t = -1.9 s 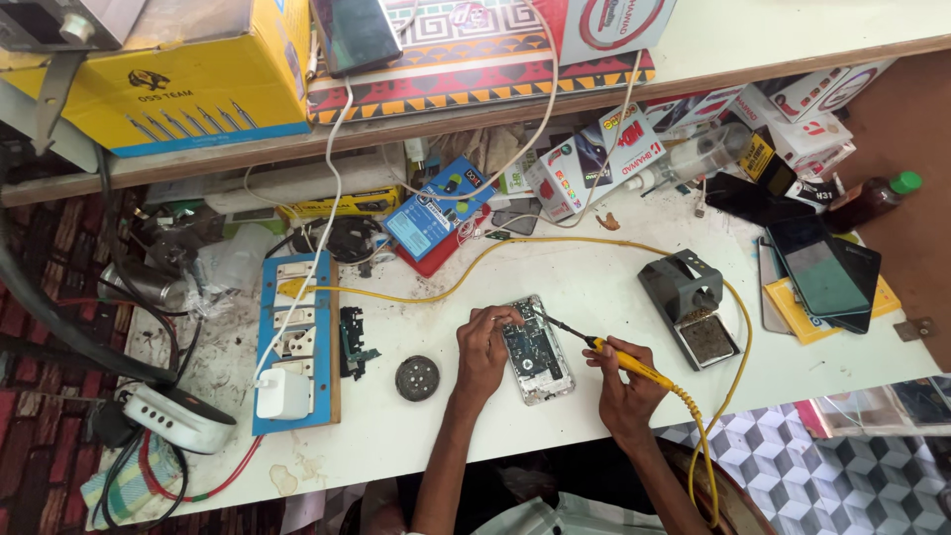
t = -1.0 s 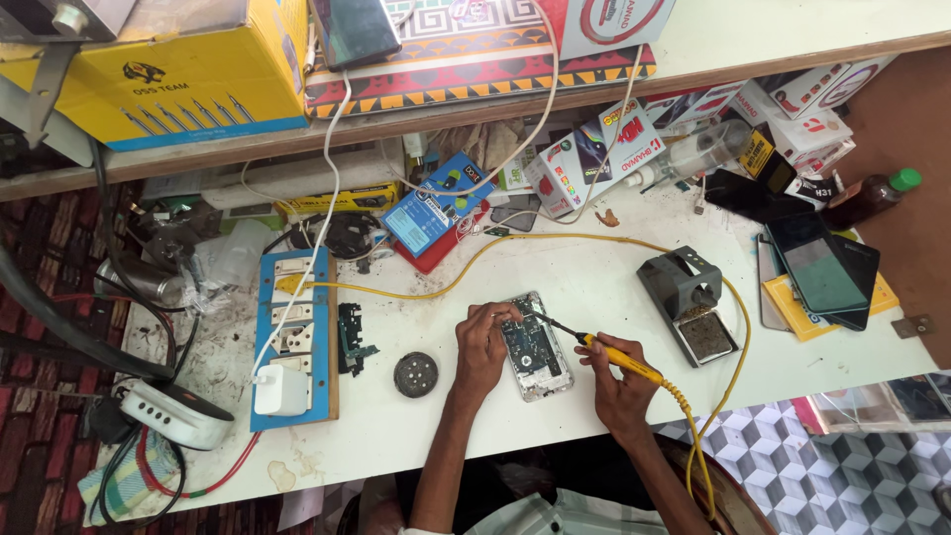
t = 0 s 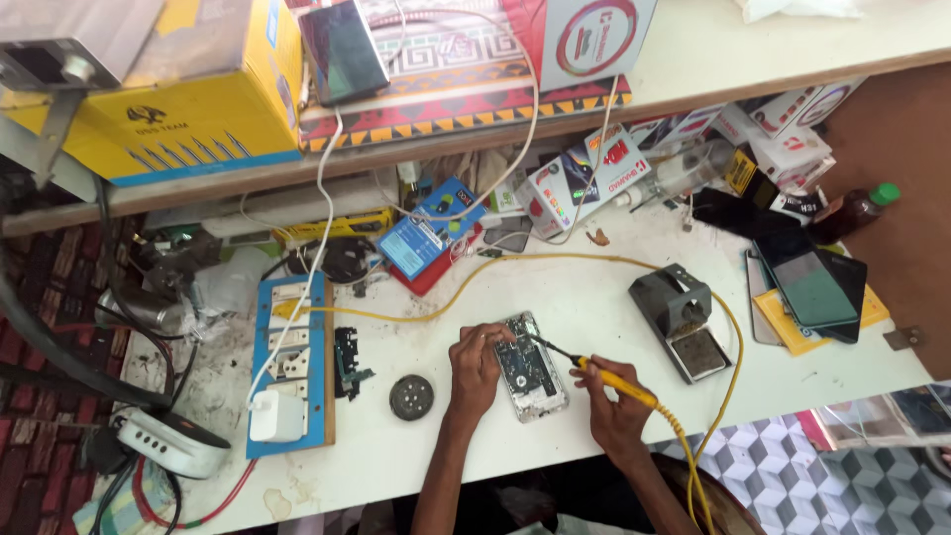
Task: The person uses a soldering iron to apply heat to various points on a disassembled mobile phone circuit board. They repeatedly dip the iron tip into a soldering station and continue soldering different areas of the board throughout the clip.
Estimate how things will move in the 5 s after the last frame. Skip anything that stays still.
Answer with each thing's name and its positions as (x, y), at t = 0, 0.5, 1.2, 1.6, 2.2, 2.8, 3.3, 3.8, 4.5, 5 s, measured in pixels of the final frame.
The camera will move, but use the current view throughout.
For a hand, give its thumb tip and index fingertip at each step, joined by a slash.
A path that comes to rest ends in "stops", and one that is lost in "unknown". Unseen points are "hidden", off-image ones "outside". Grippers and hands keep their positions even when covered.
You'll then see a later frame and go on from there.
yellow soldering iron: (599, 372) (586, 369) (629, 362) (611, 368) (601, 364) stops
right hand: (589, 373)/(593, 364) (583, 364)/(587, 356) (637, 353)/(629, 355) (606, 361)/(606, 358) (592, 359)/(593, 353) (599, 354)/(598, 349) stops

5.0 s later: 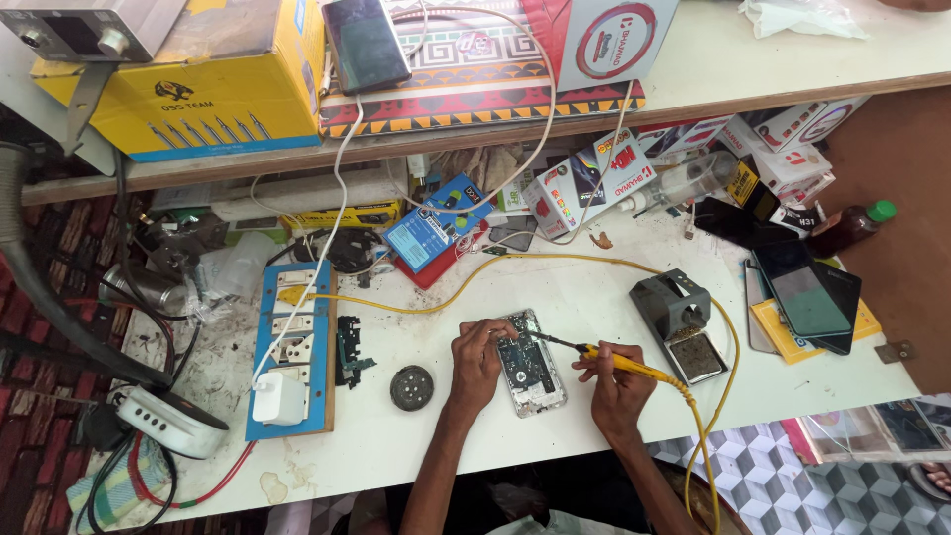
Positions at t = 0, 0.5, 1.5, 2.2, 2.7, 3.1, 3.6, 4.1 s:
yellow soldering iron: (605, 355) (647, 388) (636, 379) (669, 381) (661, 380) (652, 373) (650, 381) (640, 381)
opened phone with exposed circuit board: (528, 364) (528, 364) (528, 364) (536, 358) (547, 363) (568, 376) stops
metal tweezers: hidden hidden hidden hidden hidden (479, 372) (497, 354) (475, 342)
left hand: (493, 333)/(509, 330) (491, 335)/(507, 329) (488, 332)/(505, 330) (536, 318)/(521, 286) (518, 352)/(488, 372) (467, 342)/(491, 355) (481, 320)/(500, 322) (454, 327)/(472, 328)
right hand: (605, 348)/(601, 345) (658, 379)/(647, 379) (648, 368)/(631, 375) (692, 367)/(670, 376) (685, 364)/(664, 369) (665, 358)/(649, 367) (654, 362)/(641, 373) (641, 364)/(632, 376)

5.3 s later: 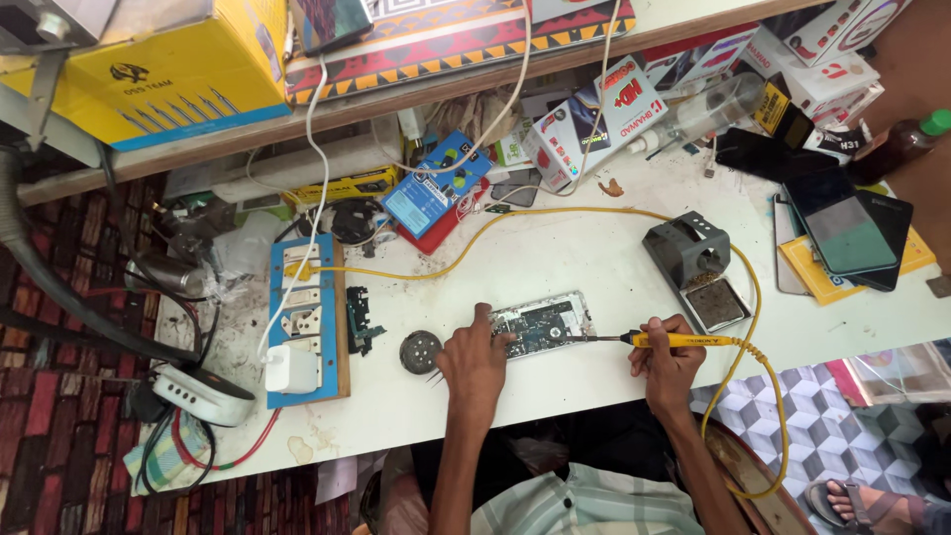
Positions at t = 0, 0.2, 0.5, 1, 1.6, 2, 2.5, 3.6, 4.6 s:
metal tweezers: (440, 373) (457, 351) (486, 314) (489, 317) (473, 323) stops
left hand: (507, 330)/(485, 310) (495, 316)/(506, 321) (476, 304)/(493, 306) (491, 310)/(500, 311) (487, 317)/(489, 309) (485, 319)/(488, 309) (482, 318)/(487, 318) stops
right hand: (656, 319)/(646, 334) (656, 319)/(647, 334) (656, 319)/(646, 334) (655, 318)/(646, 332) (659, 317)/(649, 332) (663, 318)/(653, 332) (671, 308)/(660, 324) (659, 312)/(652, 325) (672, 320)/(664, 319)

